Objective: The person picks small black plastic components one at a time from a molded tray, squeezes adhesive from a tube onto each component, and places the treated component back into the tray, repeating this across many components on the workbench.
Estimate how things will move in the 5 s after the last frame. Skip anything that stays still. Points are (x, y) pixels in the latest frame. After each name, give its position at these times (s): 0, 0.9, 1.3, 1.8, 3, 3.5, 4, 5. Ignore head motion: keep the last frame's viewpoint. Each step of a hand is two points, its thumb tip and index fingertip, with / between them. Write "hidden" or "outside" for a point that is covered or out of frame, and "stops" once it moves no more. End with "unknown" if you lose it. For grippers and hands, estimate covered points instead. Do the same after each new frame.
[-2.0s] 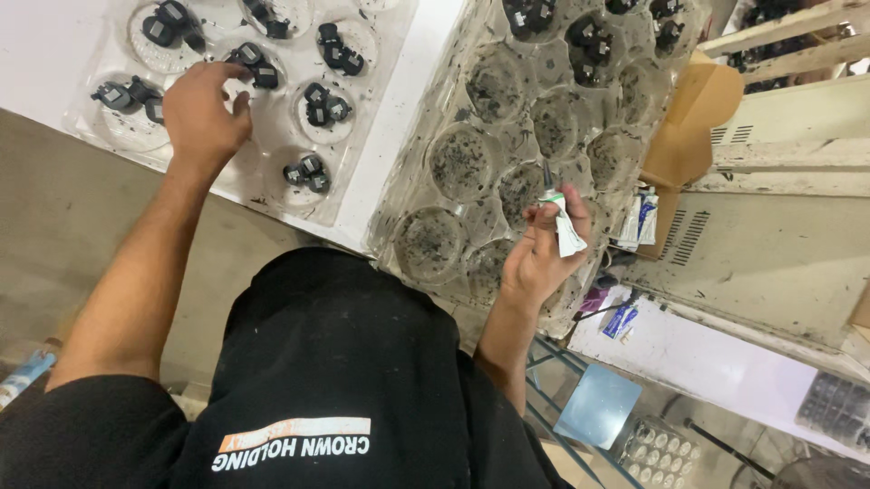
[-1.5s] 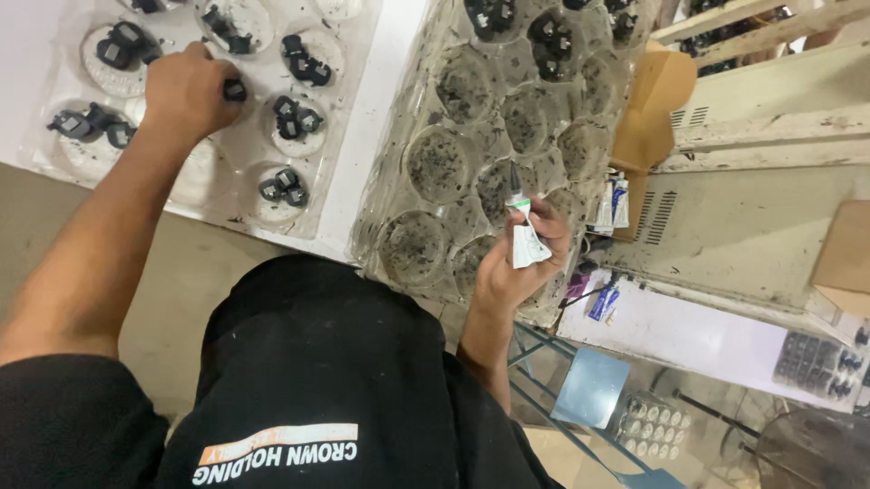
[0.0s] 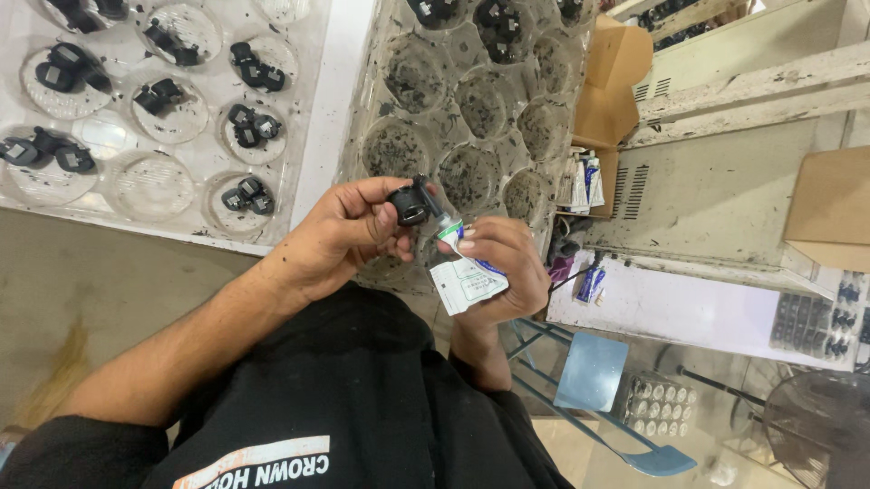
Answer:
white and blue adhesive tube: (462, 265) (464, 261) (459, 258) (458, 261) (575, 305) (603, 293) (543, 245) (461, 239)
small black plastic component: (409, 204) (399, 165) (405, 178) (407, 177) hidden hidden (550, 44) (550, 44)
left hand: (396, 209)/(427, 195) (397, 179)/(402, 142) (398, 200)/(417, 154) (405, 202)/(420, 152) unknown
right hand: (444, 237)/(468, 241) (440, 238)/(467, 236) (434, 234)/(460, 232) (432, 238)/(460, 236) (559, 281)/(582, 290) (593, 270)/(607, 278) (526, 227)/(546, 211) (434, 227)/(457, 220)

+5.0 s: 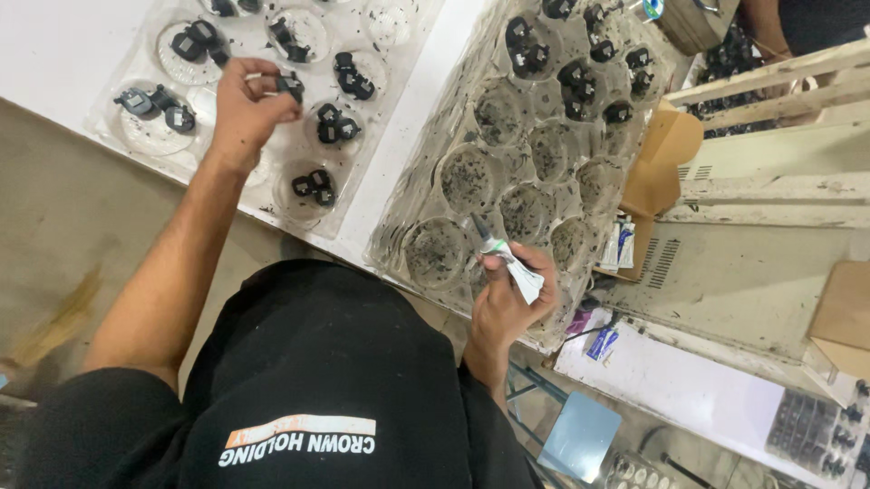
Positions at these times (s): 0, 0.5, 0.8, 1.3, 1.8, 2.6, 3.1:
white and blue adhesive tube: (514, 268) (485, 280) (479, 272) (486, 261) (497, 262) (495, 271) (495, 283)
small black plastic component: (290, 86) (432, 183) (440, 189) (450, 182) (450, 188) (456, 212) (458, 217)
left hand: (305, 95)/(280, 55) (417, 202)/(449, 161) (423, 211)/(455, 170) (448, 211)/(465, 168) (448, 211)/(463, 172) (443, 220)/(470, 212) (445, 218)/(473, 220)
right hand: (489, 251)/(515, 249) (459, 249)/(489, 255) (456, 244)/(486, 247) (461, 235)/(491, 239) (480, 233)/(505, 238) (478, 244)/(500, 249) (478, 258)/(501, 262)

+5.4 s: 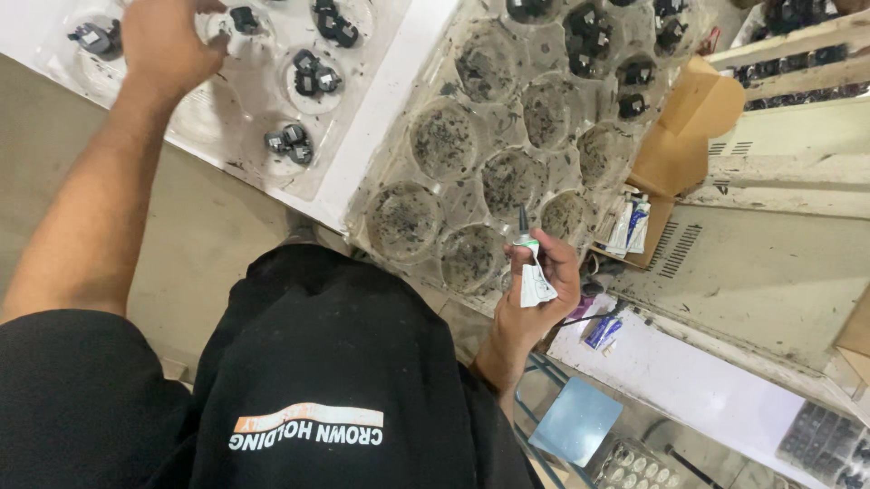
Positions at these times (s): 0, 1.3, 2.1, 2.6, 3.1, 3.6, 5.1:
white and blue adhesive tube: (533, 273) (452, 255) (439, 270) (441, 278) (450, 289) (451, 286) (631, 326)
small black plastic component: (245, 19) (418, 134) (419, 165) (417, 173) (423, 208) (425, 204) hidden
left hand: (239, 39)/(235, 8) (398, 150)/(431, 104) (392, 175)/(444, 145) (408, 201)/(444, 155) (405, 220)/(439, 202) (410, 205)/(442, 209) unknown
right hand: (522, 244)/(539, 235) (433, 211)/(457, 199) (422, 231)/(440, 224) (427, 239)/(445, 229) (436, 245)/(452, 240) (436, 247)/(454, 240) (623, 303)/(634, 300)

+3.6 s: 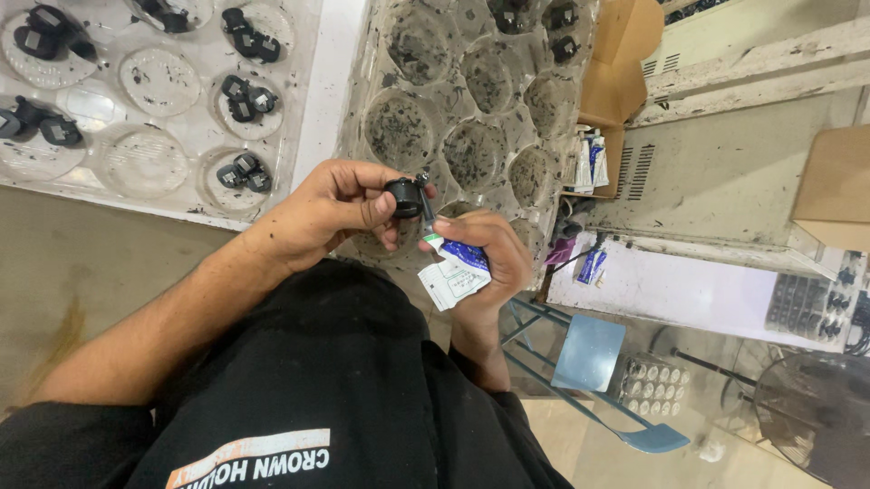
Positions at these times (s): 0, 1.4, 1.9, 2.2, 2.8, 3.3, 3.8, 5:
white and blue adhesive tube: (453, 266) (618, 253) (538, 197) (497, 175) (478, 154) (427, 158) (437, 185) (494, 243)
small black plastic component: (60, 132) (60, 132) (60, 132) (60, 132) (60, 132) (68, 132) (285, 68) (445, 177)
right hand: (427, 234)/(443, 223) (606, 234)/(614, 228) (518, 189)/(531, 187) (484, 171)/(491, 163) (470, 147)/(477, 138) (405, 153)/(421, 141) (429, 159)/(438, 167) (483, 214)/(499, 230)

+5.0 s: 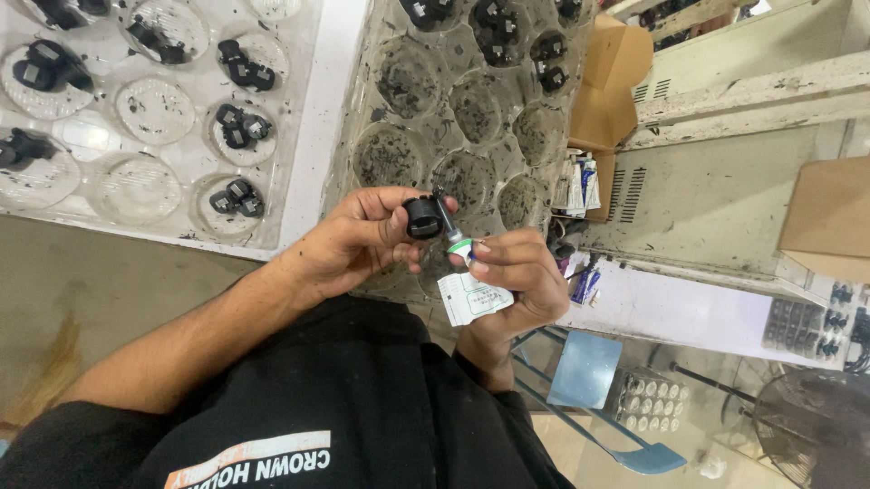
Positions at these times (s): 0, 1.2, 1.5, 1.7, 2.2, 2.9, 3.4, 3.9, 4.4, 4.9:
white and blue adhesive tube: (473, 281) (487, 274) (480, 275) (484, 280) (477, 282) (492, 275) (482, 242) (453, 242) (448, 254) (463, 214)
small black plastic component: (424, 216) (431, 192) (432, 198) (429, 198) (429, 198) (400, 67) stops
small black plastic component: (30, 145) (30, 145) (30, 145) (30, 145) (30, 145) (30, 145) (30, 145) (34, 138) (328, 115) (424, 126)
left hand: (406, 216)/(445, 206) (417, 209)/(443, 171) (411, 213)/(445, 178) (416, 212)/(441, 177) (417, 216)/(437, 180) (388, 78)/(408, 47) (187, 109)/(169, 81) (37, 138)/(25, 121) (337, 144)/(318, 90) (418, 154)/(433, 106)
right hand: (462, 252)/(479, 269) (461, 245)/(471, 232) (461, 253)/(468, 236) (460, 253)/(467, 241) (456, 256)/(463, 242) (478, 246)/(495, 234) (466, 226)/(464, 206) (429, 221)/(429, 202) (426, 231)/(425, 211) (447, 189)/(451, 174)

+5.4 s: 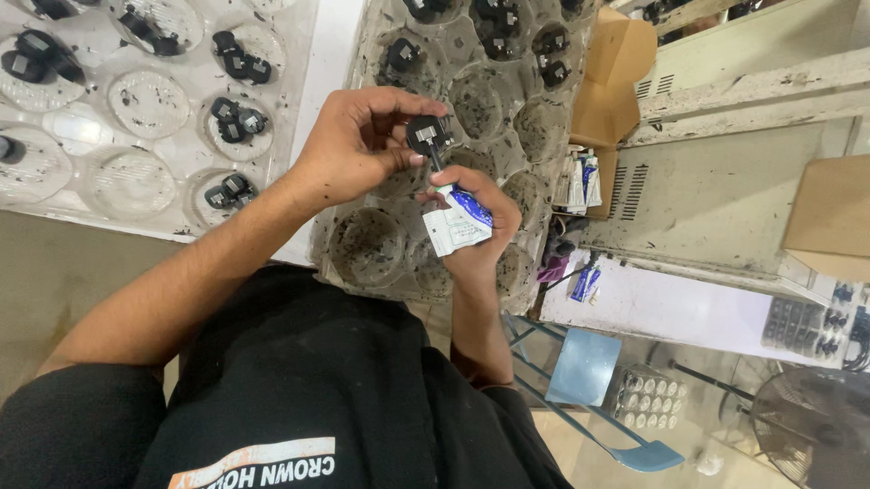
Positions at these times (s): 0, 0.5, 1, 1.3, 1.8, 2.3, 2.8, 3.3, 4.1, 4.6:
white and blue adhesive tube: (457, 217) (450, 222) (477, 236) (468, 239) (466, 242) (512, 230) (507, 257) (497, 232) (447, 235) (482, 241)
small black plastic component: (426, 134) (420, 132) (432, 161) (432, 174) (427, 175) (411, 74) (418, 90) stops
small black plastic component: (5, 147) (5, 147) (5, 147) (5, 147) (5, 147) (5, 147) (5, 147) (5, 147) outside (338, 109)
left hand: (415, 153)/(437, 113) (414, 154)/(433, 114) (421, 173)/(441, 146) (422, 180)/(443, 162) (418, 174)/(444, 169) (408, 98)/(405, 58) (401, 105)/(417, 70) unknown
right hand: (432, 197)/(443, 174) (429, 201)/(445, 176) (456, 201)/(462, 186) (447, 210)/(454, 194) (442, 215)/(451, 198) (500, 211)/(498, 190) (493, 234)/(505, 219) (480, 212)/(486, 200) (442, 210)/(442, 199) (462, 212)/(467, 201)

